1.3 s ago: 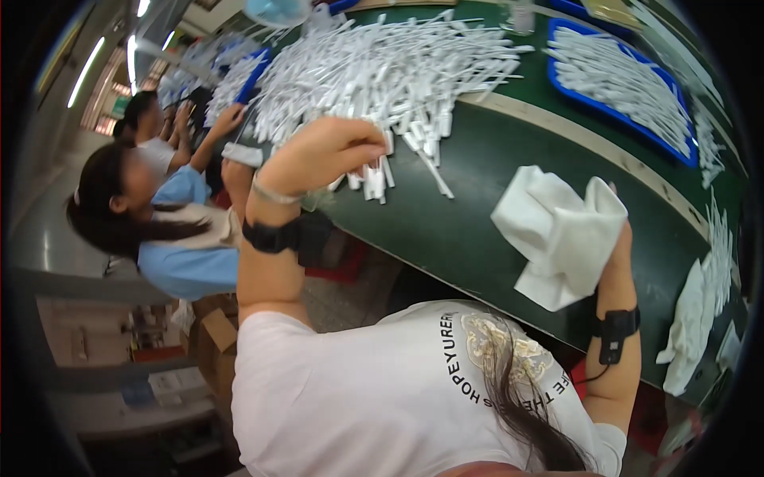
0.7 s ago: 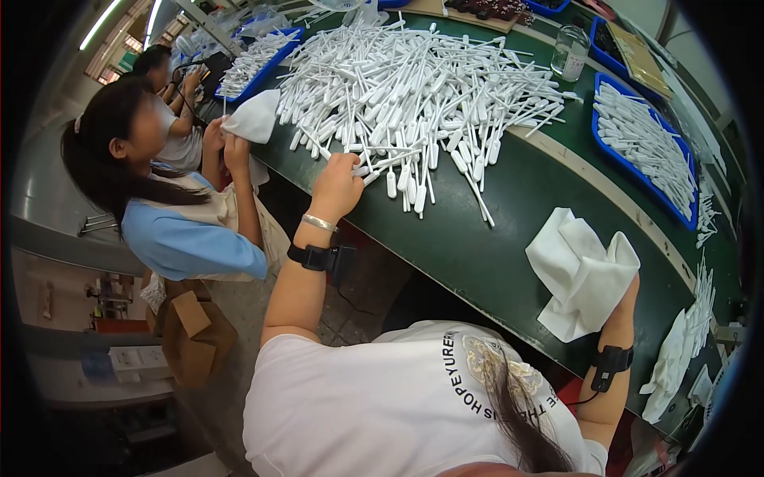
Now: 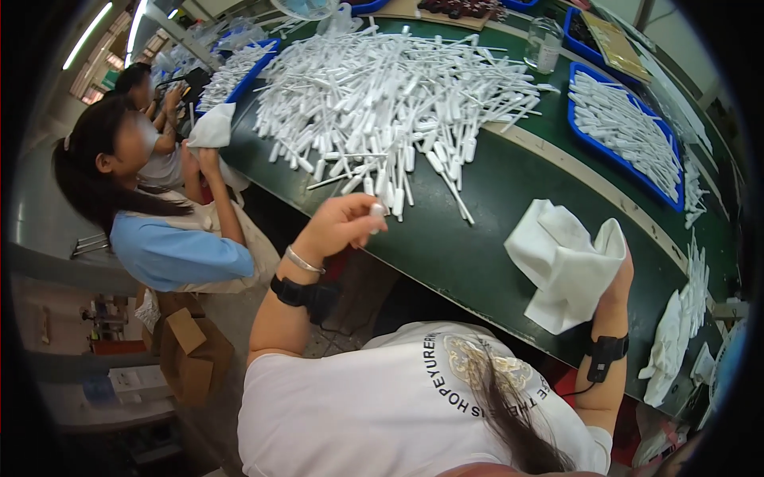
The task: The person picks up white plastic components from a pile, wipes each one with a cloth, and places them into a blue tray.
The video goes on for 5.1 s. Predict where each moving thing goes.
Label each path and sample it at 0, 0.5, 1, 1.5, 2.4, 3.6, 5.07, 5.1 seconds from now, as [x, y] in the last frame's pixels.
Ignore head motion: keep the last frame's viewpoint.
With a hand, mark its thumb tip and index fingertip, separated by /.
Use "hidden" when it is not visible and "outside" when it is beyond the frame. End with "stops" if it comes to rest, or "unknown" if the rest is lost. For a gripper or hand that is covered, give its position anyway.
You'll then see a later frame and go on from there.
white wiping cloth: [566, 264] [555, 277] [522, 232] [540, 229] [578, 247] [554, 258] [559, 276] [558, 278]
white plastic stick component: [377, 215] [580, 210] [594, 229] [591, 213] hidden [604, 232] [549, 209] [551, 211]
left hand: [375, 217]/[380, 212] [561, 244]/[568, 251] [575, 255]/[583, 263] [560, 252]/[567, 249] [581, 256]/[593, 247] [560, 239]/[562, 234] [545, 188]/[546, 203] [549, 196]/[550, 211]
right hand: [611, 239]/[601, 227] [600, 246]/[595, 238] [580, 241]/[574, 223] [566, 245]/[565, 227] [632, 234]/[620, 220] [581, 239]/[569, 230] [592, 239]/[584, 234] [589, 238]/[584, 231]

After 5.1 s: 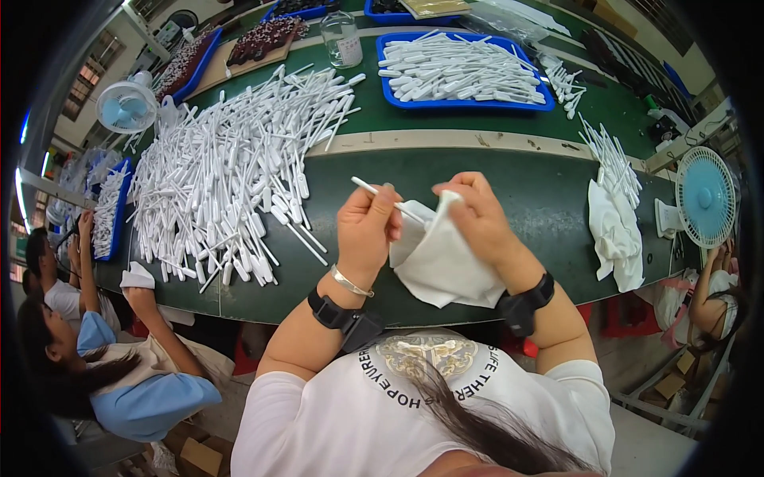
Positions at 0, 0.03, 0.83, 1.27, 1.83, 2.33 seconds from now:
white wiping cloth: [442, 256] [442, 259] [468, 241] [480, 229] [461, 232] [478, 226]
white plastic stick component: [394, 204] [398, 205] [420, 228] [493, 118] hidden hidden
left hand: [378, 188]/[389, 200] [386, 193]/[397, 205] [402, 229]/[402, 231] [454, 129]/[448, 138] [454, 44]/[440, 36] [220, 269]/[218, 266]
right hand: [457, 205]/[449, 203] [452, 205]/[447, 200] [492, 177]/[478, 195] [491, 180]/[481, 188] [481, 184]/[466, 187] [534, 149]/[504, 157]

